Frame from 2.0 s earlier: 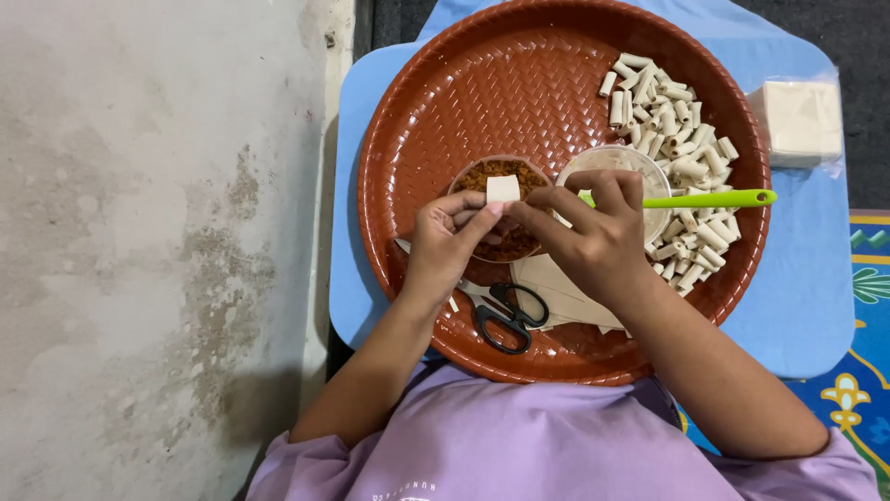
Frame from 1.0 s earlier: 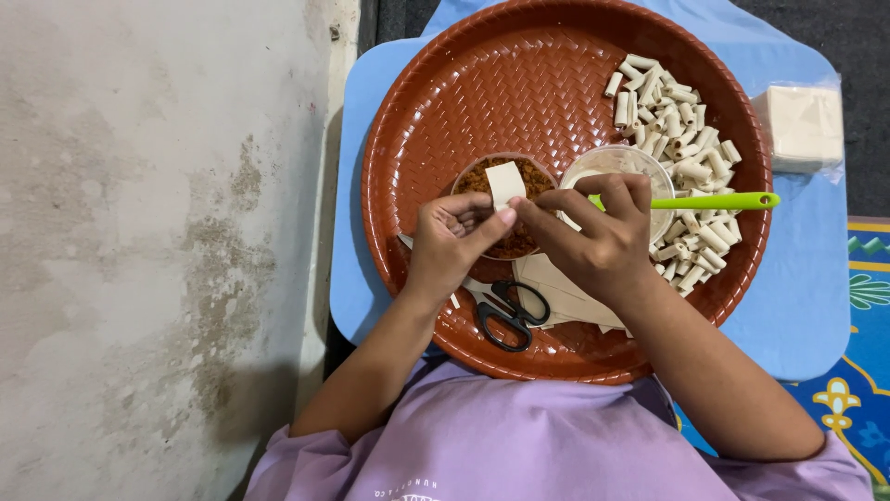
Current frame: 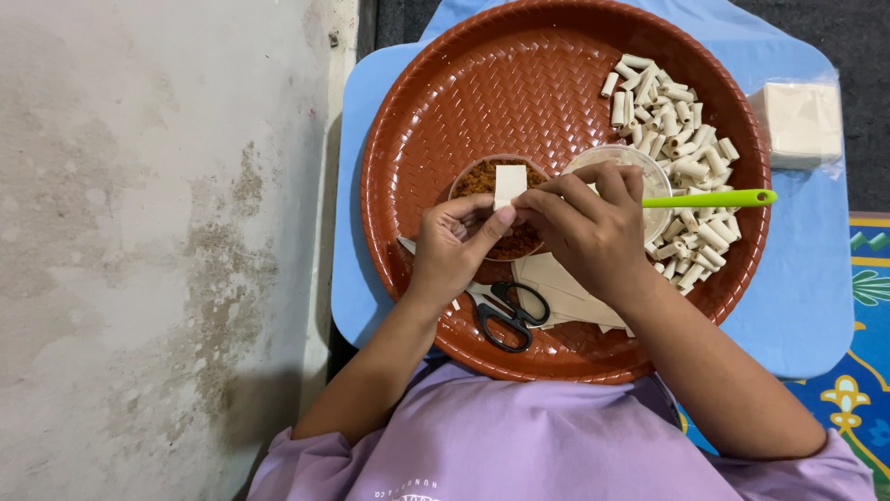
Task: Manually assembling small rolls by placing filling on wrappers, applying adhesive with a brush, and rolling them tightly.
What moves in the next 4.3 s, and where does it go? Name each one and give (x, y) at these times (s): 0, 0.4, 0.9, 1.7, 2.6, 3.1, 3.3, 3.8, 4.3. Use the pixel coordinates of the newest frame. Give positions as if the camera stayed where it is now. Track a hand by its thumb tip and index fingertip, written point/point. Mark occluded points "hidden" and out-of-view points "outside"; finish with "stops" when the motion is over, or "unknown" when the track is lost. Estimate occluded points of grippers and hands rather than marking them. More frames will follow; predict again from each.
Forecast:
small cream pastry wrapper: (510, 186) (508, 187) (509, 186) (504, 193) (584, 175) stops
green silicone brush: (676, 200) (676, 200) (676, 200) (676, 200) (701, 230) (696, 250) stops
left hand: (511, 212)/(513, 210) (506, 205)/(512, 211) (504, 198)/(511, 198) (498, 201)/(499, 195) (582, 186)/(570, 176) (585, 197)/(574, 182) stops
right hand: (525, 195)/(528, 199) (527, 198)/(525, 206) (522, 199)/(521, 200) (595, 162)/(612, 146) (710, 232)/(699, 232) (721, 276)/(718, 264) (708, 270)/(710, 267) (741, 280)/(741, 267) (720, 264)/(719, 259)

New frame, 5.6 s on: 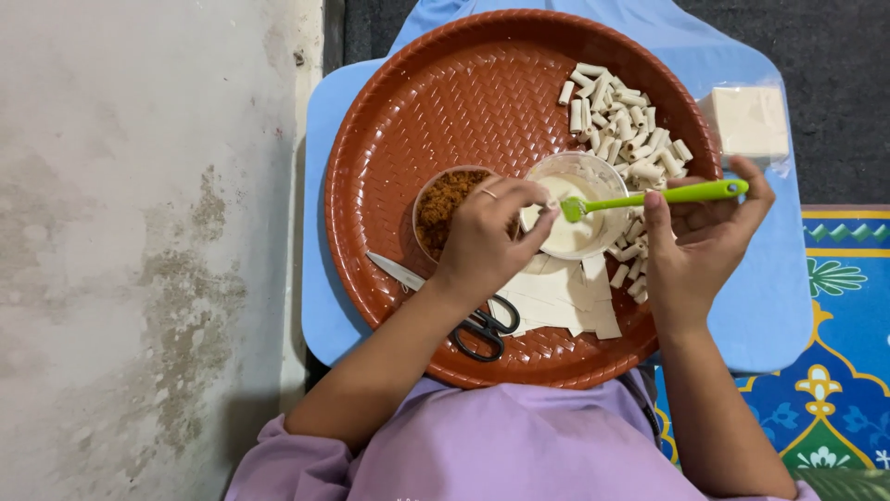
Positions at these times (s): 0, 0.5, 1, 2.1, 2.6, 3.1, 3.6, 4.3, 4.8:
small cream pastry wrapper: (544, 210) (547, 206) (554, 204) (557, 206) (559, 201) (554, 201) (565, 210) stops
green silicone brush: (651, 198) (632, 207) stops
left hand: (547, 212)/(545, 198) (550, 202)/(535, 208) (552, 198)/(542, 209) (549, 198)/(543, 200) (561, 213)/(556, 200) (565, 210)/(555, 198) (565, 211)/(557, 204) (561, 212)/(554, 202) (558, 206)/(553, 200)
right hand: (649, 196)/(731, 162) (562, 211)/(564, 214) (576, 202)/(571, 221) (576, 202)/(572, 219) (577, 199)/(577, 206) (577, 202)/(576, 203) (564, 213)/(575, 193) (569, 207)/(579, 202) (571, 208)/(580, 203)

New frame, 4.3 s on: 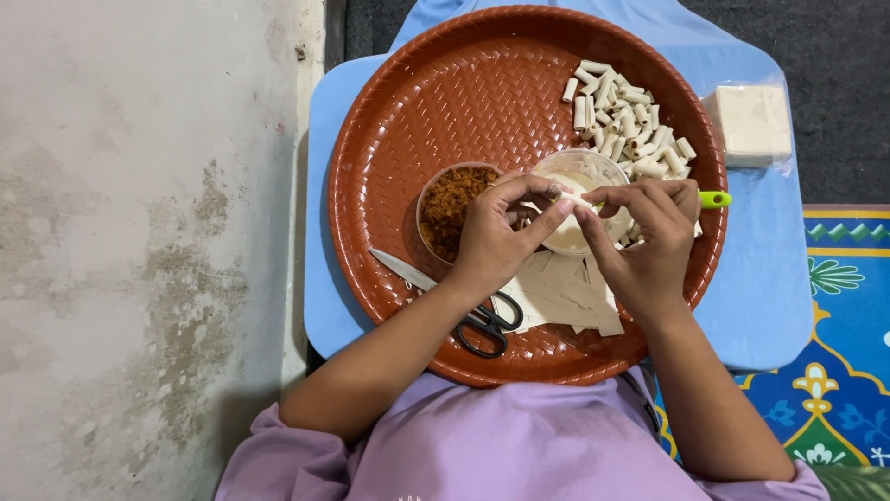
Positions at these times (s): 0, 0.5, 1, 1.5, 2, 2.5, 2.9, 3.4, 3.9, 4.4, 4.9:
small cream pastry wrapper: (576, 202) (577, 203) (648, 197) (689, 227) (678, 237) stops
small cream pastry wrapper: hidden hidden hidden hidden hidden hidden (570, 286) (516, 180) (497, 175) (460, 163) (444, 173)
left hand: (567, 207)/(560, 197) (564, 201)/(559, 196) (550, 197)/(549, 176) (546, 189)/(545, 171) (547, 197)/(548, 172) (555, 202)/(551, 182) (572, 296)/(556, 263) (513, 200)/(518, 198) (496, 192)/(500, 184) (458, 178)/(463, 169) (447, 186)/(451, 185)
right hand: (575, 202)/(585, 197) (577, 203)/(586, 199) (647, 213)/(668, 194) (695, 243)/(713, 232) (667, 279)/(694, 258) (552, 294)/(558, 272) (584, 314)/(590, 301) (574, 210)/(554, 200) (565, 222)/(516, 191) (535, 211)/(523, 193) (495, 214)/(502, 197)

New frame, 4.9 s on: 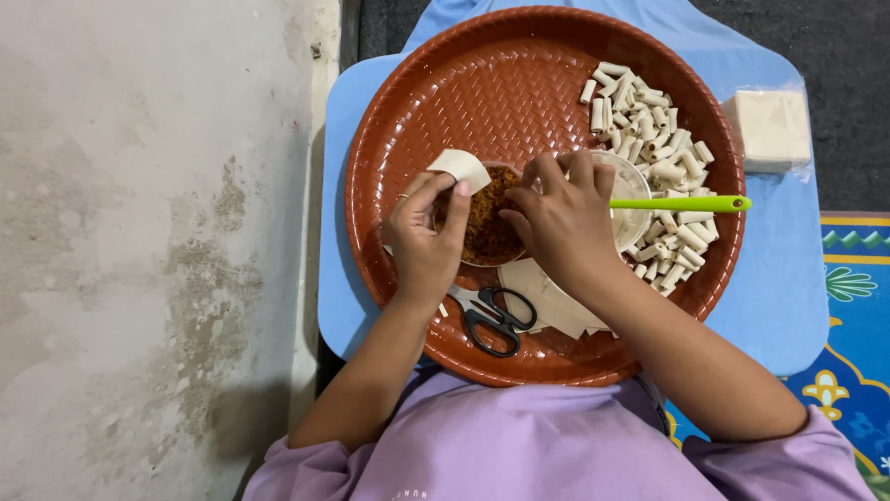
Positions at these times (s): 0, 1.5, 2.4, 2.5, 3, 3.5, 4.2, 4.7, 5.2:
small cream pastry wrapper: (462, 170) (465, 172) (491, 182) (489, 181) (490, 184) (488, 184) stops
left hand: (464, 182)/(468, 182) (471, 183)/(465, 181) (486, 199)/(481, 188) (486, 199)/(481, 190) (498, 201)/(492, 187) (491, 199)/(487, 185) (488, 199)/(484, 188) (501, 203)/(486, 191) (489, 196)/(481, 187)
right hand: (508, 213)/(516, 196) (508, 199)/(514, 197) (511, 187)/(516, 198) (509, 190)/(518, 196) (512, 190)/(511, 198) (515, 200)/(513, 200) (508, 196)/(512, 194) (510, 198)/(516, 194) (509, 189)/(509, 201)

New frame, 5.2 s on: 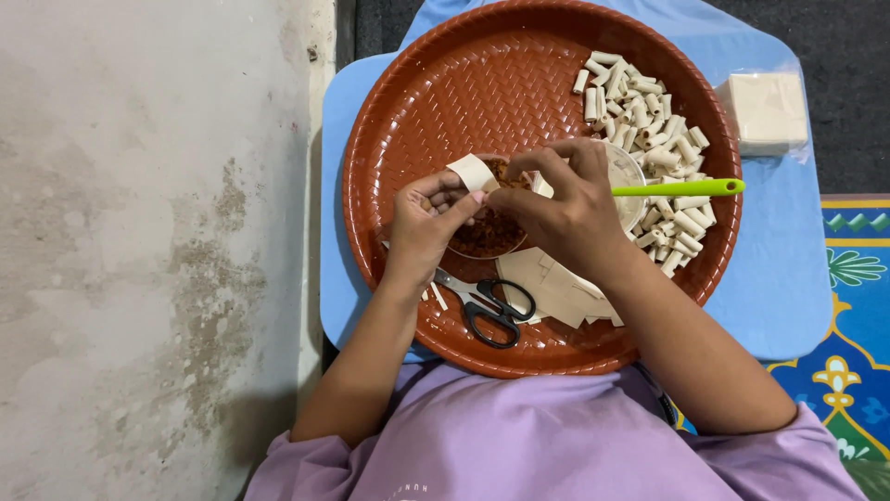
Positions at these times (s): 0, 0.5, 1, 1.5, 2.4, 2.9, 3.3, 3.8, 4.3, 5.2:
small cream pastry wrapper: (474, 175) (476, 167) (479, 167) (483, 186) (487, 189) (467, 174) (467, 173) (475, 186) (474, 176) (480, 173)
left hand: (480, 192)/(473, 184) (482, 193)/(476, 182) (481, 194)/(462, 166) (473, 190)/(438, 144) (486, 199)/(446, 142) (463, 182)/(415, 139) (465, 182)/(421, 141) (470, 191)/(450, 152) (469, 188)/(450, 151) (478, 192)/(454, 144)
right hand: (500, 185)/(499, 196) (495, 185)/(498, 188) (498, 185)/(499, 193) (498, 176)/(501, 186) (493, 196)/(500, 193) (513, 169)/(515, 171) (503, 189)/(508, 190) (491, 184)/(492, 189) (493, 185)/(493, 192) (499, 182)/(505, 197)

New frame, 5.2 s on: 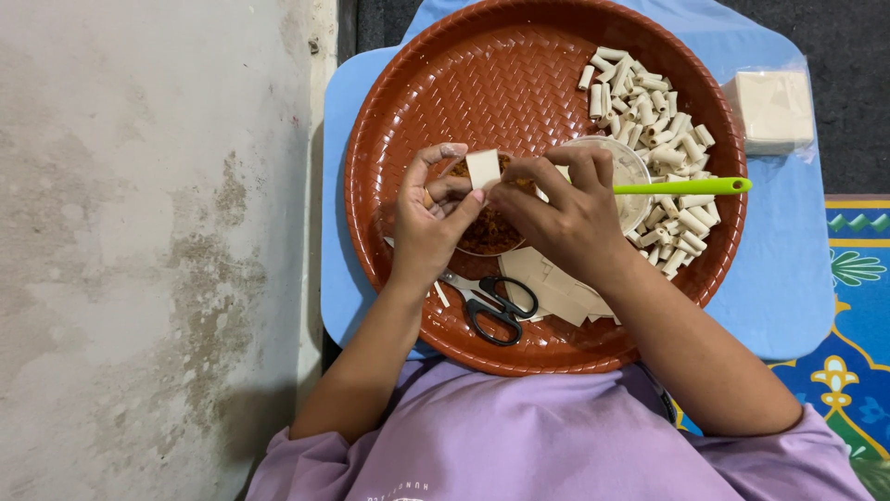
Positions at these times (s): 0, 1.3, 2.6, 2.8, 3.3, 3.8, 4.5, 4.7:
green silicone brush: (654, 188) (654, 188) (654, 188) (654, 188) (654, 188) (654, 188) (621, 192) (671, 213)
small cream pastry wrapper: (484, 170) (487, 169) (492, 173) (488, 176) (500, 203) (519, 191) (561, 175) (561, 177)
left hand: (481, 189)/(457, 140) (487, 196)/(456, 143) (487, 187)/(450, 143) (484, 188)/(439, 144) (499, 202)/(446, 146) (512, 198)/(453, 141) (553, 180)/(529, 163) (553, 179)/(536, 170)
right hand: (503, 178)/(509, 194) (508, 171)/(509, 189) (503, 175)/(506, 189) (495, 189)/(497, 180) (497, 214)/(493, 187) (504, 207)/(532, 123) (604, 197)/(616, 181) (676, 210)/(660, 217)

